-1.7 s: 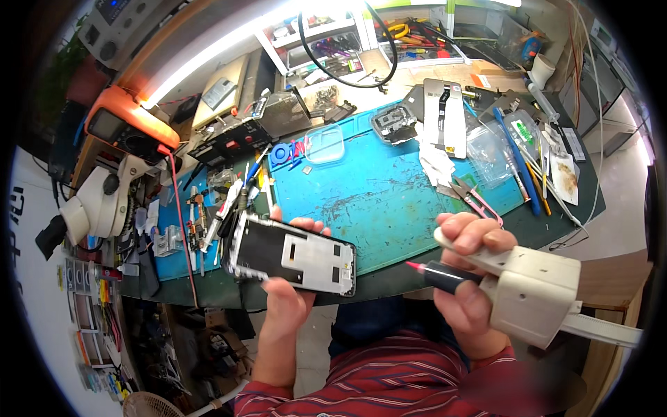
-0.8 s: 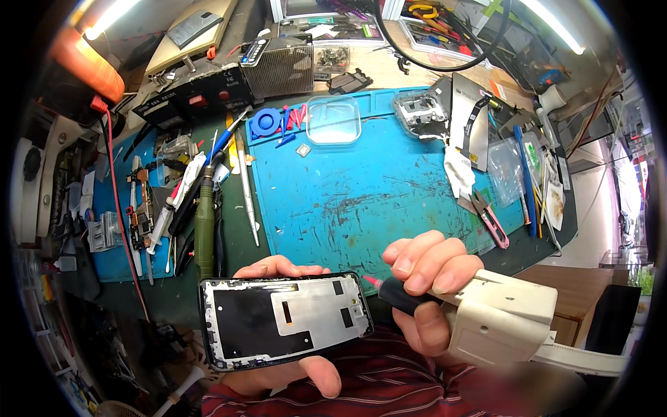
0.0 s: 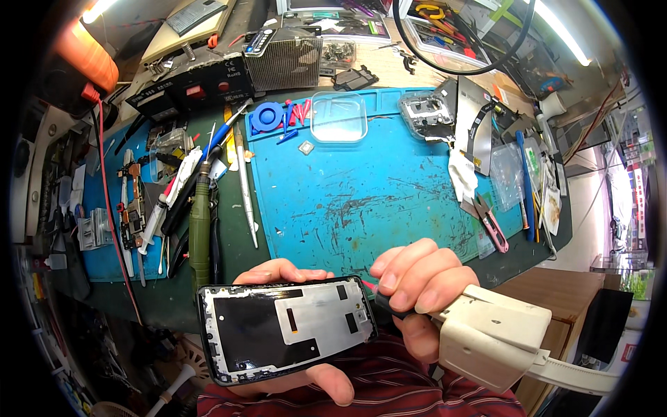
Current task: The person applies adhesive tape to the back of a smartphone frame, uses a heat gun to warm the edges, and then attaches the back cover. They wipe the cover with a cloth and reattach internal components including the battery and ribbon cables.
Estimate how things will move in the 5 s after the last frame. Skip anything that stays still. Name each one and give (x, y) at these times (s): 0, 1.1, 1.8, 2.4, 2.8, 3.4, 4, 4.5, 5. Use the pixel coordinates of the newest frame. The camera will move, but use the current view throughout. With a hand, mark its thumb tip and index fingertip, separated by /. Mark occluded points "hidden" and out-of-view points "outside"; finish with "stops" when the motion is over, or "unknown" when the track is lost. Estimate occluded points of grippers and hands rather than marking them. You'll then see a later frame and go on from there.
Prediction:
left hand: (332, 414)/(269, 263) (338, 414)/(282, 267) (337, 415)/(282, 272) (345, 415)/(279, 274) (348, 416)/(285, 278) (349, 413)/(284, 277) unknown
right hand: (391, 305)/(417, 305) (389, 312)/(416, 308) (393, 326)/(414, 316) (389, 328)/(421, 312) (397, 327)/(424, 311) (387, 320)/(425, 314) (387, 318)/(425, 316) (387, 318)/(426, 318) (389, 319)/(428, 323)

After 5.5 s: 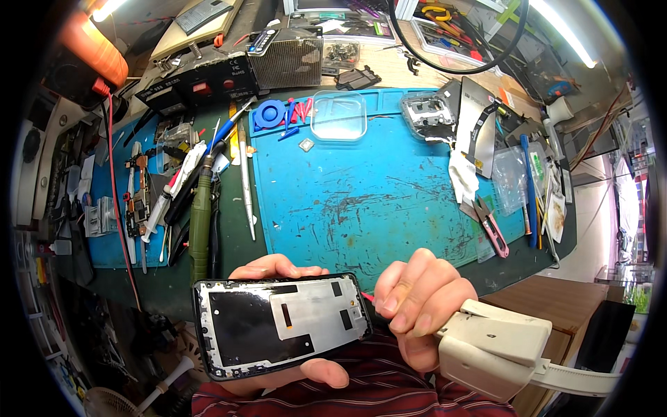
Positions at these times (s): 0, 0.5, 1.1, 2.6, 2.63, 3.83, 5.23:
black and silver smartphone frame: (282, 324) (281, 327) (284, 321) (283, 327) (283, 326) (285, 328) (296, 329)
cream glue dispenser gun with pink nozzle: (491, 348) (492, 356) (492, 357) (495, 378) (496, 378) (499, 385) (513, 350)
left hand: (339, 394)/(273, 265) (340, 393)/(269, 266) (337, 390)/(267, 263) (338, 389)/(269, 261) (338, 389)/(269, 260) (345, 384)/(268, 263) (356, 352)/(268, 291)
right hand: (382, 346)/(417, 330) (373, 346)/(414, 335) (374, 343)/(415, 340) (383, 368)/(412, 362) (384, 368)/(413, 363) (397, 395)/(417, 375) (447, 350)/(458, 325)

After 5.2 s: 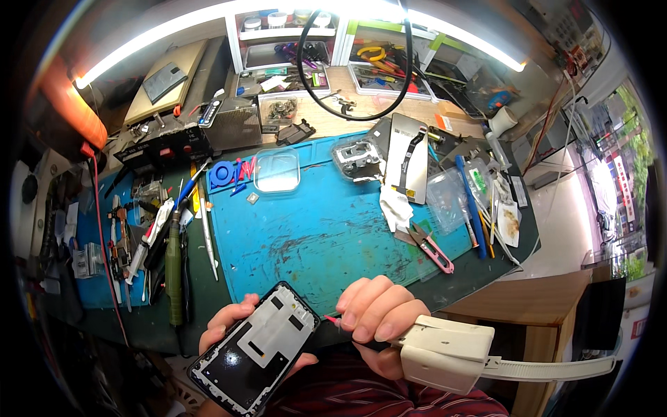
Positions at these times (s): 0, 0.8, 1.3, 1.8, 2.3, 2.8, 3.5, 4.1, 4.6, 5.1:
black and silver smartphone frame: (256, 350) (257, 344) (258, 353) (259, 353) (260, 353) (259, 353) (259, 353) (260, 353) (257, 353) (242, 329)
cream glue dispenser gun with pink nozzle: (444, 353) (436, 364) (425, 342) (423, 342) (419, 342) (418, 342) (417, 342) (420, 340) (425, 334) (570, 293)
right hand: (378, 357)/(381, 334) (364, 356)/(374, 344) (373, 355)/(370, 323) (369, 359)/(369, 325) (361, 355)/(364, 327) (359, 355)/(363, 328) (358, 353)/(360, 330) (358, 353)/(363, 329) (375, 346)/(364, 314) (535, 288)/(543, 259)

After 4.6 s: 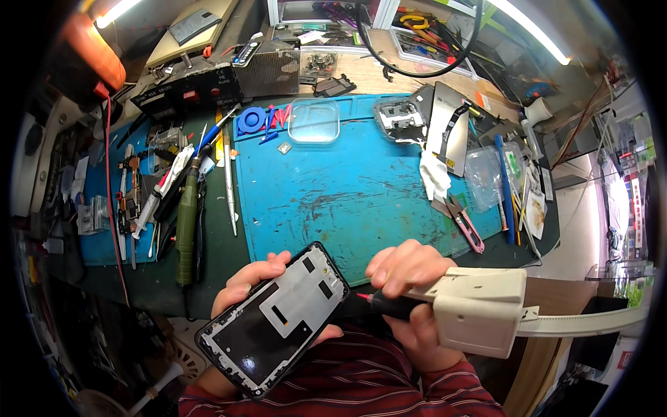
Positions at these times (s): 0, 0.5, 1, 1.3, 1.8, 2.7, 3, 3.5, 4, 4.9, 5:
black and silver smartphone frame: (274, 320) (261, 292) (339, 252) (319, 260) (339, 202) (326, 185) (317, 192) (395, 219) (425, 176) (389, 185) (391, 192)
cream glue dispenser gun with pink nozzle: (475, 310) (587, 295) (534, 159) (525, 132) stops
phone display panel with ribbon cable: (449, 128) (449, 128) (449, 128) (449, 128) (452, 126) (501, 154) (521, 178) (537, 184) (568, 220) (530, 228) (511, 224)
crumpled white wipe: (435, 176) (435, 176) (435, 176) (435, 176) (435, 176) (447, 182) (437, 218) (457, 239) (453, 272) stops
left hand: (336, 342)/(253, 276) (276, 361)/(233, 216) (318, 254)/(353, 215) (292, 269)/(337, 210) (303, 185)/(358, 172) (271, 176)/(353, 144) (243, 211)/(346, 142) (359, 242)/(416, 183) (420, 190)/(441, 134) (399, 243)/(392, 131) (401, 254)/(403, 144)
right hand: (413, 320)/(407, 283) (556, 284)/(566, 256) (533, 188)/(549, 167) (528, 156)/(538, 131) (443, 117)/(469, 113) (499, 135)/(479, 123) (534, 152)/(483, 117) (530, 159)/(499, 121) (567, 188)/(524, 157) (452, 250)/(488, 152) (436, 251)/(476, 152)

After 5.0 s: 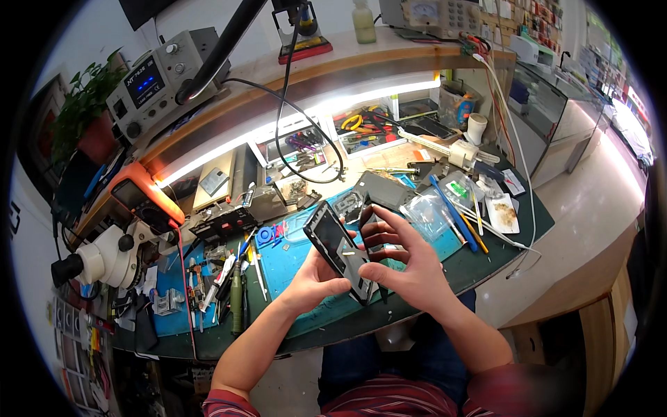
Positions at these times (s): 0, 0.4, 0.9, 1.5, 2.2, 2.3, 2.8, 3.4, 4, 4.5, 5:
black and silver smartphone frame: (339, 252) (341, 256) (281, 282) (271, 282) (276, 281) (279, 281) (281, 287) (267, 288) (261, 284) stops
phone display panel with ribbon cable: (370, 238) (361, 239) (287, 267) (279, 265) (264, 271) (257, 270) (259, 278) (280, 268) (275, 266) stops
left hand: (349, 284)/(346, 222) (350, 279)/(353, 226) (301, 306)/(258, 230) (261, 285)/(257, 232) (277, 293)/(263, 230) (281, 296)/(261, 228) (291, 302)/(267, 231) (264, 287)/(260, 223) stops
right hand: (360, 273)/(376, 207) (351, 268)/(365, 212) (289, 294)/(294, 234) (280, 295)/(284, 236) (296, 305)/(291, 241) (303, 306)/(298, 240) (295, 314)/(289, 246) (276, 304)/(281, 232) (276, 306)/(287, 240) stops

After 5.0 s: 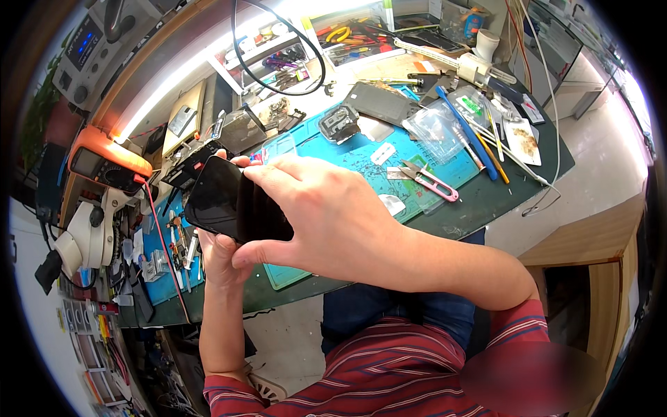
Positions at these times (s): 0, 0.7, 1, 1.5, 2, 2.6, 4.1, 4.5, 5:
phone display panel with ribbon cable: (243, 208) (241, 205) (226, 203) (224, 203) (190, 232) (191, 245) (191, 267) (195, 255) (203, 241)
left hand: (227, 240)/(221, 155) (216, 239)/(215, 158) (167, 229)/(212, 182) (187, 225)/(193, 149) (115, 268)/(115, 157) (131, 281)/(115, 184) (141, 312)/(105, 207) (144, 299)/(117, 195) (146, 271)/(138, 175)
right hand: (248, 259)/(258, 170) (245, 256)/(263, 167) (230, 257)/(265, 188) (220, 260)/(256, 162) (291, 207)/(280, 241) (262, 281)/(253, 262) (256, 290)/(252, 283) (263, 276)/(258, 275) (268, 261)/(261, 260)

